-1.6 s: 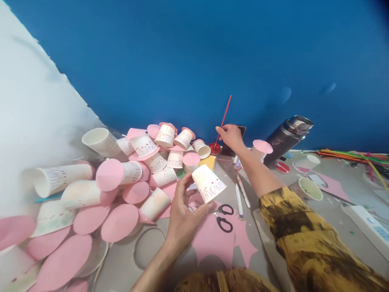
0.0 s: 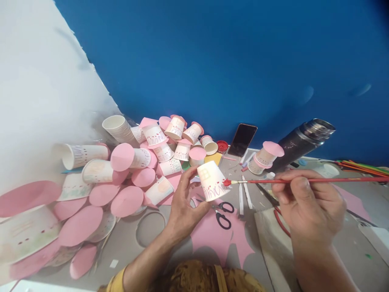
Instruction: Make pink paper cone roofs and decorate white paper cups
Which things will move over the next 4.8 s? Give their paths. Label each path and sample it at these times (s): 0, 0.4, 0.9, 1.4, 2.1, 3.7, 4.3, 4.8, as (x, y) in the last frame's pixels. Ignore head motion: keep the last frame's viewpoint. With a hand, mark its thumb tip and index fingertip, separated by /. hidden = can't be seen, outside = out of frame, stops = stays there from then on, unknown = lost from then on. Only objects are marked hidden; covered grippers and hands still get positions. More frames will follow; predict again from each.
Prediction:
decorated white paper cup: (213, 181) (214, 182) (216, 183) (215, 184) (217, 186) stops
red paintbrush: (307, 180) (307, 180) (308, 182) (308, 187) (307, 190) (308, 199) (305, 197) (316, 187)
left hand: (214, 198)/(199, 167) (213, 200)/(200, 169) (211, 201)/(201, 169) (212, 200)/(203, 170) (212, 201)/(206, 172) (215, 200)/(207, 175) (215, 201)/(210, 177) (214, 202)/(206, 174)
right hand: (294, 177)/(283, 179) (293, 177)/(282, 179) (293, 178)/(281, 180) (299, 182)/(289, 184) (289, 185)/(277, 187) (280, 194)/(269, 195) (271, 195)/(263, 194) (310, 178)/(299, 179)

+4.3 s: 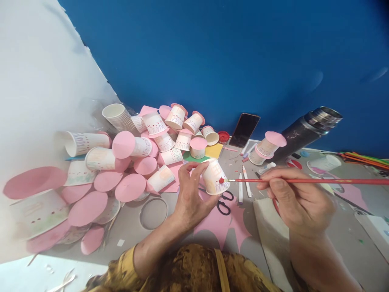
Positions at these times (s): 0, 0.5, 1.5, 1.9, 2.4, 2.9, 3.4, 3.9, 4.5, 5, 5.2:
decorated white paper cup: (215, 177) (215, 175) (205, 162) (213, 167) (222, 174) (236, 190) (242, 190) (240, 196) (225, 177) (222, 174) (221, 173)
red paintbrush: (305, 181) (317, 172) (236, 108) stops
left hand: (215, 188)/(210, 164) (214, 189)/(206, 162) (206, 178)/(193, 154) (214, 181)/(203, 159) (217, 183)/(214, 163) (232, 208)/(230, 175) (230, 207)/(232, 172) (230, 205)/(240, 184) (217, 186)/(218, 166) (216, 186)/(215, 164) (217, 184)/(213, 162)
right hand: (271, 181)/(263, 180) (312, 163)/(300, 165) unknown

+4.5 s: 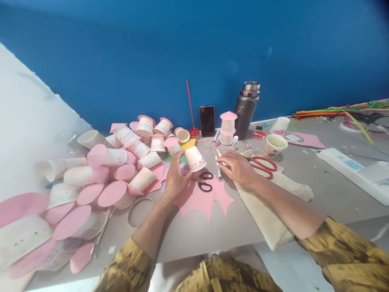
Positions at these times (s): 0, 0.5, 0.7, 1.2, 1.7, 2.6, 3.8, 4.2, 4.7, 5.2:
decorated white paper cup: (195, 159) (192, 157) (191, 157) (188, 154) (204, 156) (208, 165) (197, 157) (200, 158) (199, 157) (206, 153)
left hand: (192, 169)/(185, 151) (190, 169)/(183, 151) (191, 167)/(181, 150) (191, 165)/(180, 150) (204, 167)/(197, 149) (205, 178)/(203, 153) (196, 169)/(191, 150) (199, 172)/(193, 152) (198, 167)/(192, 151) (198, 159)/(204, 147)
right hand: (219, 164)/(215, 163) (216, 169)/(216, 173) (218, 169)/(221, 171) (219, 172)/(219, 170) (216, 172)/(214, 149) (217, 171)/(209, 154) (221, 162)/(218, 162) (217, 171)/(215, 152) (222, 161)/(219, 151) (223, 160)/(219, 152)

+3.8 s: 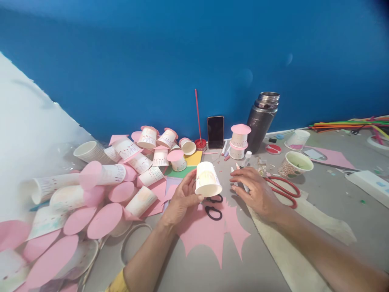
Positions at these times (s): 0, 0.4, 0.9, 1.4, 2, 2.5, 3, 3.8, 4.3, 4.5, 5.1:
decorated white paper cup: (207, 179) (211, 181) (209, 178) (216, 172) (212, 179) (214, 178) (213, 175) stops
left hand: (206, 196)/(200, 169) (209, 199)/(201, 171) (207, 189)/(201, 171) (207, 178)/(214, 164) (203, 171)/(199, 165) (211, 174)/(214, 164) (212, 172)/(210, 160) unknown
right hand: (234, 184)/(231, 184) (229, 195)/(227, 173) (234, 182)/(231, 170) (236, 181)/(232, 171) (236, 179)/(233, 171) (235, 180)/(231, 173) (237, 177)/(234, 174) (242, 179)/(245, 192) unknown

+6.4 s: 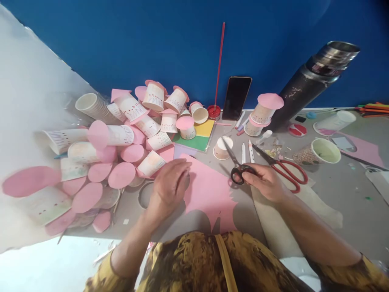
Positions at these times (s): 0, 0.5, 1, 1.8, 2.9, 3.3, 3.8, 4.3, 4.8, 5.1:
black-handled scissors: (237, 166) (264, 164) (243, 184) (269, 190) (275, 197) stops
pink paper sheet: (207, 188) (220, 189) (212, 188) (217, 188) (206, 181) (200, 180) (203, 180) stops
thin metal bangle: (182, 170) (182, 170) (186, 162) (216, 186) (206, 179) (206, 179) (198, 187) stops
left hand: (191, 175)/(198, 166) (212, 208)/(218, 193) (197, 183)/(198, 171) (208, 196)/(214, 201) (189, 194)/(191, 195) (186, 201)/(190, 200) (185, 202)/(190, 200) (185, 203)/(190, 201) (185, 203)/(190, 198) (184, 202)/(191, 197)
right hand: (241, 173)/(237, 181) (274, 171)/(266, 186) (249, 186)/(243, 195) (279, 201)/(274, 189) (230, 198)/(227, 199) (211, 192)/(209, 192) (204, 197)/(204, 203) stops

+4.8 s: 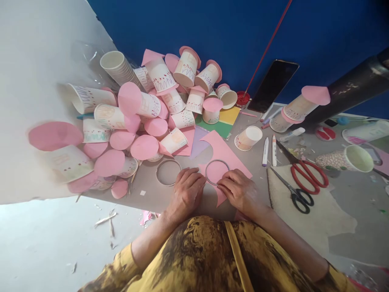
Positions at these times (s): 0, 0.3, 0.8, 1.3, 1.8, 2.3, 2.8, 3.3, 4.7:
white marker with purple end: (266, 152) (266, 152) (266, 152) (266, 152) (266, 155) (276, 152) (230, 144) (217, 146) (247, 172)
left hand: (203, 185)/(209, 181) (202, 184)/(210, 180) (219, 183)/(221, 169) (218, 179)/(225, 173) (219, 180)/(219, 163) (220, 182)/(218, 171) (218, 184)/(216, 178) (219, 182)/(215, 188) (220, 182)/(214, 186)
right hand: (219, 184)/(218, 187) (220, 184)/(219, 187) (254, 177)/(249, 177) (274, 156)/(264, 154) (273, 154)/(266, 155) (272, 151)/(272, 152) (226, 144)/(225, 147) (211, 145)/(215, 151) (242, 169)/(242, 172)

